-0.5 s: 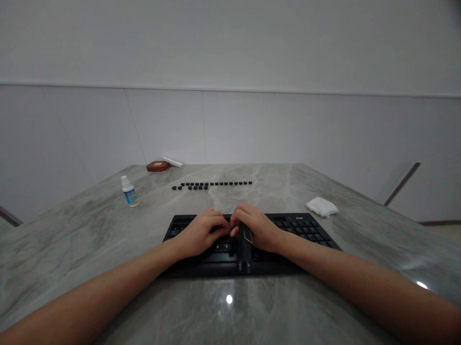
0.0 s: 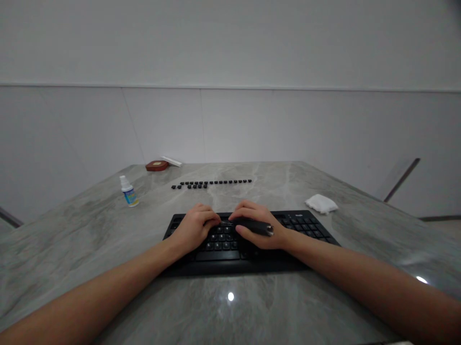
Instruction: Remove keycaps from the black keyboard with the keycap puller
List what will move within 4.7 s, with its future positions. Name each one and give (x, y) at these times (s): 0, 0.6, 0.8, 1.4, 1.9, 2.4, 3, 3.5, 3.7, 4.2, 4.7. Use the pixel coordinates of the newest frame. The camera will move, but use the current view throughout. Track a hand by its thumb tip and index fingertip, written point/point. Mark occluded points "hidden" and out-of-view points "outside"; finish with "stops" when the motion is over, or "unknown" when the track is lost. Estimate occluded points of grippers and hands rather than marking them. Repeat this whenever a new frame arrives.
black keycap puller: (252, 225) (252, 224) (252, 225) (246, 235) (244, 236) (244, 226) (243, 222) (245, 224) (245, 222) (244, 210) (245, 211)
black keyboard: (246, 241) (244, 242) (244, 241) (235, 240) stops
left hand: (219, 220)/(221, 226) (198, 275)/(216, 215) (192, 286)/(217, 217) (185, 276)/(213, 214) (205, 246)/(215, 228) (208, 237)/(214, 227) (208, 235)/(213, 227) (208, 235)/(217, 224) (208, 234)/(217, 224) (208, 234)/(217, 224) (208, 234)/(219, 220)
right hand: (239, 228)/(230, 222) (240, 224)/(233, 223) (238, 225)/(233, 223) (234, 235)/(227, 230) (232, 234)/(224, 227) (233, 232)/(226, 219) (230, 233)/(228, 216) (234, 230)/(230, 220) (234, 225)/(232, 220) (235, 207)/(237, 214) (237, 211)/(229, 215)

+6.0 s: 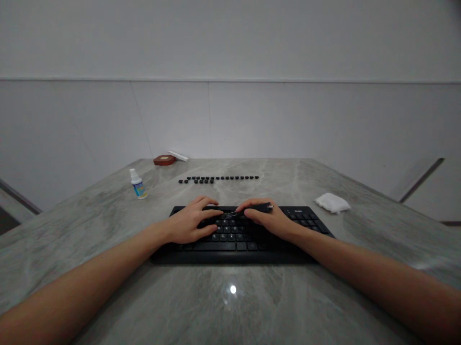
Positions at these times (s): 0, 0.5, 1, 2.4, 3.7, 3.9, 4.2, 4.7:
left hand: (216, 228)/(226, 215) (216, 228)/(226, 214) (216, 228)/(224, 216) (225, 219)/(231, 220) (217, 214)/(227, 217) (217, 214)/(227, 218) (217, 211)/(228, 216) (217, 217)/(229, 220)
right hand: (245, 212)/(238, 213) (245, 208)/(238, 209) (242, 209)/(237, 212) (245, 206)/(244, 211) (241, 216)/(233, 212) (242, 219)/(233, 216) (238, 219)/(227, 216) (239, 214)/(229, 212)

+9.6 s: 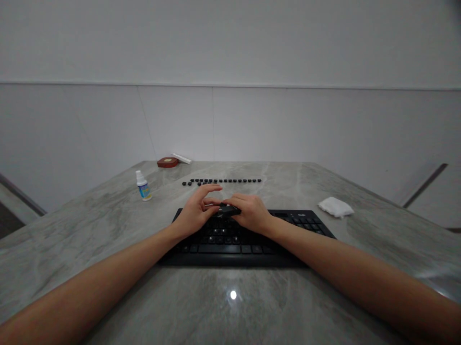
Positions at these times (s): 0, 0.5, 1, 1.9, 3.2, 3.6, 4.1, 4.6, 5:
black keycap puller: (230, 210) (228, 173) (222, 180) (229, 170) (263, 208) (262, 216) (262, 221) (261, 204) (261, 205)
black keycap: (221, 204) hidden hidden (221, 184) stops
left hand: (220, 207)/(221, 189) (201, 206)/(211, 186) (202, 205)/(211, 187) (201, 208)/(216, 196) (218, 220)/(239, 221) (214, 220)/(232, 226) (215, 219)/(230, 224) (214, 219)/(234, 223) (211, 220)/(234, 222)
right hand: (229, 210)/(222, 205) (225, 182)/(225, 181) (223, 186)/(223, 186) (226, 174)/(228, 175) (245, 210)/(242, 206) (247, 217)/(241, 211) (246, 221)/(243, 217) (244, 207)/(244, 210) (245, 206)/(244, 205)

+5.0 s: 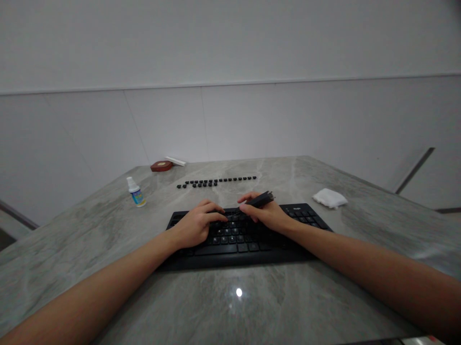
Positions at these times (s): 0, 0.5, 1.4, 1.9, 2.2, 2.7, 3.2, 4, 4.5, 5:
black keycap puller: (256, 202) (256, 204) (257, 205) (258, 205) (246, 197) (247, 207) (240, 202) (232, 217) (232, 221) (234, 215)
left hand: (207, 222)/(229, 222) (208, 222)/(231, 219) (208, 222)/(231, 220) (209, 223)/(233, 221) (209, 223)/(233, 220) (209, 222)/(229, 221) (217, 227)/(235, 219) (223, 228)/(228, 233) (221, 229)/(241, 225) (225, 226)/(233, 232)
right hand: (240, 205)/(239, 204) (240, 210)/(234, 212) (244, 207)/(236, 209) (240, 209)/(234, 210) (225, 211)/(231, 215) (229, 214)/(247, 217) (229, 208)/(242, 216) (235, 215)/(233, 215) (235, 217)/(233, 217) (235, 212)/(238, 216)

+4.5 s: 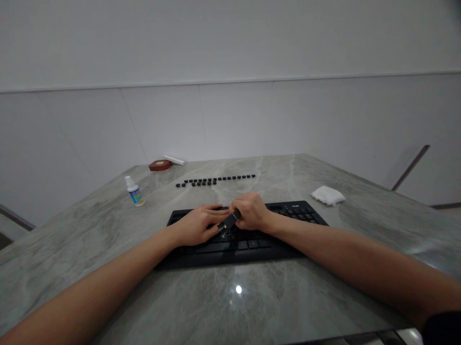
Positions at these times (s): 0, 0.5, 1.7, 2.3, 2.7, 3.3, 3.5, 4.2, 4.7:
black keycap puller: (231, 219) (234, 213) (232, 201) (236, 201) (237, 205) (246, 196) (261, 181) (234, 225) (223, 222)
left hand: (221, 227)/(241, 223) (225, 224)/(232, 230) (218, 223)/(238, 216) (216, 223)/(237, 213) (222, 219)/(228, 215) (222, 220)/(225, 208) (226, 223)/(234, 213) (221, 218)/(226, 210) (221, 211)/(223, 199)
right hand: (234, 215)/(233, 215) (235, 210)/(237, 213) (234, 206)/(238, 214) (235, 205)/(240, 213) (232, 207)/(239, 214) (231, 197)/(245, 206) (241, 185)/(250, 197) (229, 207)/(222, 208) (227, 216)/(221, 211)

